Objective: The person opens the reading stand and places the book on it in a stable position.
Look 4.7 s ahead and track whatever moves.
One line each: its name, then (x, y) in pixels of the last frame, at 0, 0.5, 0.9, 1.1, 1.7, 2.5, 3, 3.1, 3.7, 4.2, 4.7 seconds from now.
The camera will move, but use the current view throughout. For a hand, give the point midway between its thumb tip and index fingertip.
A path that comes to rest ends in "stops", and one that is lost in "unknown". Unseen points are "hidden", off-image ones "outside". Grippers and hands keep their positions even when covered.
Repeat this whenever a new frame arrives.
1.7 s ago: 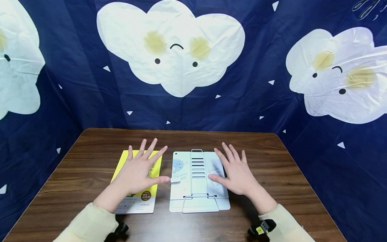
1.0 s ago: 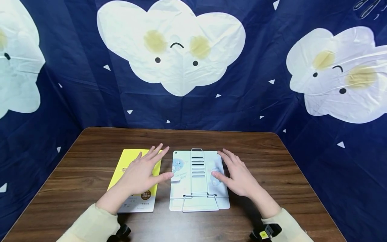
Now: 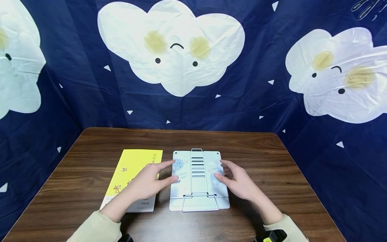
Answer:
left hand: (172, 170) (176, 179) (178, 185) (179, 188) (180, 194) (180, 198) stops
right hand: (212, 168) (211, 177) (210, 183) (209, 186) (207, 192) (209, 196) (211, 197) stops

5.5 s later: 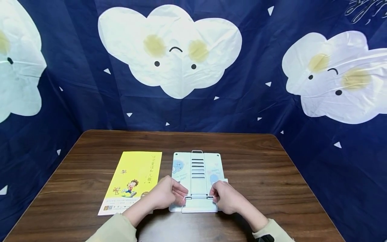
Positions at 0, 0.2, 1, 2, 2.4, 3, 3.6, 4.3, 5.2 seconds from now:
left hand: (181, 201) (181, 201) (180, 204) (180, 203) (179, 202) (179, 204) (179, 204) (181, 203) (171, 170)
right hand: (211, 201) (212, 202) (211, 203) (212, 202) (211, 201) (211, 203) (210, 202) (208, 202) (213, 172)

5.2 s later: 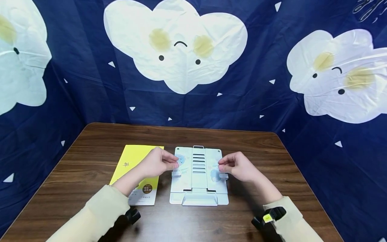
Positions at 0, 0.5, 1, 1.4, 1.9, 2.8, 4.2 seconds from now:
left hand: (173, 164) (171, 153) (169, 152) (170, 155) (170, 156) (171, 153) (170, 149)
right hand: (214, 168) (216, 156) (220, 154) (218, 159) (217, 160) (218, 157) (222, 154)

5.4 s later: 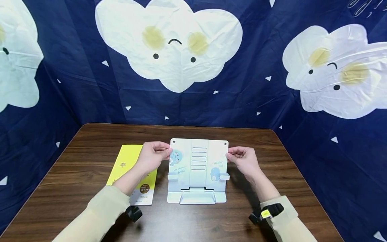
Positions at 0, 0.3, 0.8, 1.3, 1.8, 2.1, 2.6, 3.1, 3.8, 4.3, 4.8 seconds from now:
left hand: (166, 150) (166, 150) (166, 151) (165, 151) (165, 150) (165, 150) (166, 148) (168, 145) (193, 146) (197, 147) (197, 146)

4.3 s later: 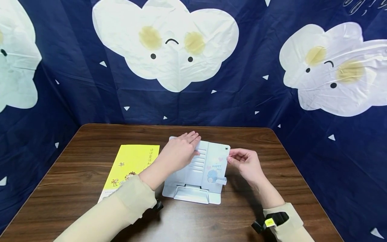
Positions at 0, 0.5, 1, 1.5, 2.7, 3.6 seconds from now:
right hand: (222, 157) (221, 158) (220, 162) (217, 167) (212, 171) (200, 171)

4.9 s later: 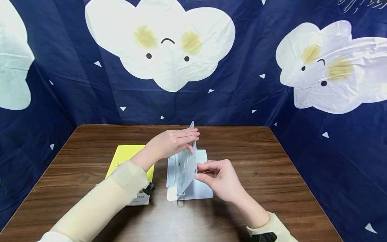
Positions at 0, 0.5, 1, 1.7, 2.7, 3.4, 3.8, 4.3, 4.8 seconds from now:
light blue folding reading stand: (186, 167) (185, 167) (183, 167) (183, 167) (181, 165) (180, 164) (179, 164) stops
right hand: (189, 174) (186, 175) (185, 174) (181, 171) (178, 167) (174, 165) (171, 164) (170, 161) (169, 160)

